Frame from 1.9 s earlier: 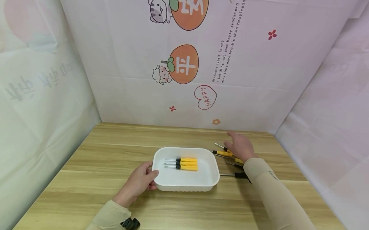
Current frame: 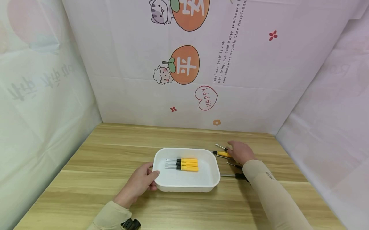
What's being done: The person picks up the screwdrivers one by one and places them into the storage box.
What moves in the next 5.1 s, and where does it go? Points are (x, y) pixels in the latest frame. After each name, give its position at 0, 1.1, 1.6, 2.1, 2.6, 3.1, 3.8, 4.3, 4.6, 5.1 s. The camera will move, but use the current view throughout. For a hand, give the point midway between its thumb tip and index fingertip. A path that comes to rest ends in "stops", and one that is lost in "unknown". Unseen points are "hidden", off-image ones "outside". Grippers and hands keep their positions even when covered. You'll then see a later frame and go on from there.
right hand: (231, 146) (232, 149) (232, 151) (235, 151) (235, 152) (236, 154) (236, 155) (236, 154) (235, 153) (235, 149)

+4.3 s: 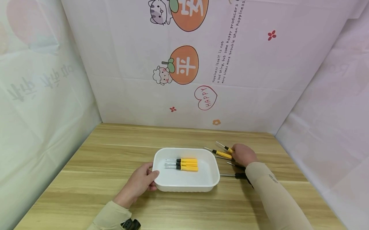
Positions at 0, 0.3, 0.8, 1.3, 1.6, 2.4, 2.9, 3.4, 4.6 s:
small yellow screwdriver with black collar: (228, 149) (229, 148) (228, 145) (228, 144) (227, 143) (227, 141) (225, 140) (223, 140) (216, 141)
right hand: (235, 153) (235, 152) (234, 148) (234, 146) (233, 146) (231, 144) (229, 144) (227, 143) (221, 144)

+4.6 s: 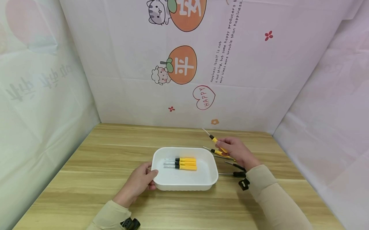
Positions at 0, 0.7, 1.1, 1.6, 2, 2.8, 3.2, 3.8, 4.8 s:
small yellow screwdriver with black collar: (214, 140) (207, 142) (204, 144) (201, 145) (198, 147) (193, 151) (190, 152) (187, 155) (183, 161)
right hand: (220, 143) (213, 146) (209, 147) (206, 149) (203, 150) (199, 154) (196, 155) (193, 158) (190, 163)

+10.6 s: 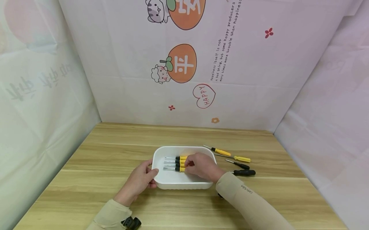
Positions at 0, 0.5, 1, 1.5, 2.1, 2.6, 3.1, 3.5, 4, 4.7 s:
right hand: (190, 170) (190, 164) (194, 157) (198, 151) (203, 145) (208, 143) (215, 140) (218, 139) (221, 139) (221, 140)

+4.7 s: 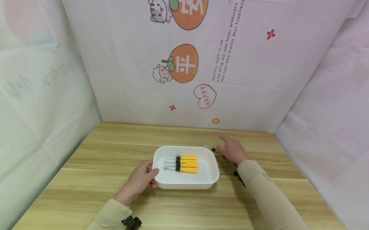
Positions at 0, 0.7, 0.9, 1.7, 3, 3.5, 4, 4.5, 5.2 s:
right hand: (222, 141) (222, 146) (222, 146) (222, 150) (223, 154) (223, 154) (223, 154) (223, 152) (224, 147)

